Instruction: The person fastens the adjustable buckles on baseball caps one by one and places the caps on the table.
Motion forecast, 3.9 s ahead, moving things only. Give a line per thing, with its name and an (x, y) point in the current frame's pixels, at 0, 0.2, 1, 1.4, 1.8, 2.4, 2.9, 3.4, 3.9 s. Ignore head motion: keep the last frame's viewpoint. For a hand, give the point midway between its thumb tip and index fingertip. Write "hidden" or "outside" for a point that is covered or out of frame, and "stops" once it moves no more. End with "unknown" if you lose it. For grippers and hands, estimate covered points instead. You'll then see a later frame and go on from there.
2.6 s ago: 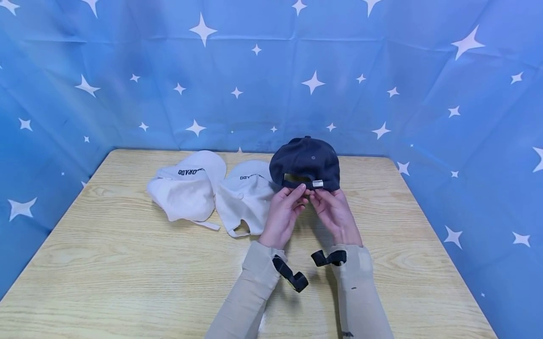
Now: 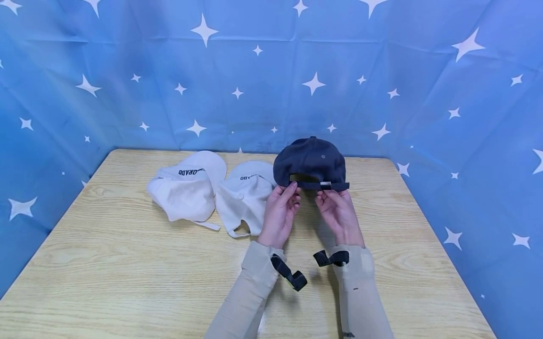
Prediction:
left hand: (301, 185) (302, 185) (310, 189) (308, 189) (303, 186) (304, 186) (309, 188) (313, 189) (317, 192)

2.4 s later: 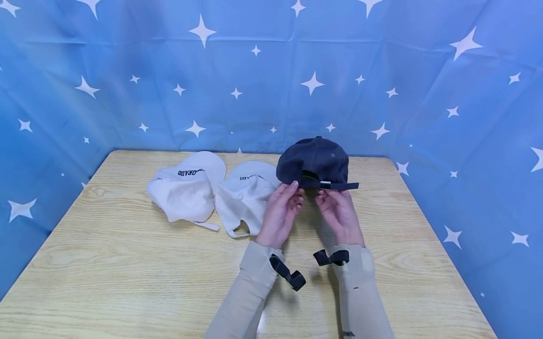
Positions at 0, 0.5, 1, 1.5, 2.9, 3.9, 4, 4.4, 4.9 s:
dark navy baseball cap: (313, 163) (309, 164) (307, 165) (306, 165) (310, 167) (316, 167) (318, 170) (319, 178) (323, 189)
left hand: (303, 186) (308, 187) (312, 189) (316, 191) (316, 193) (295, 182) (296, 183) (300, 186) (299, 187)
right hand: (334, 186) (328, 185) (325, 187) (324, 187) (327, 182) (353, 174) (354, 176) (355, 183) unknown

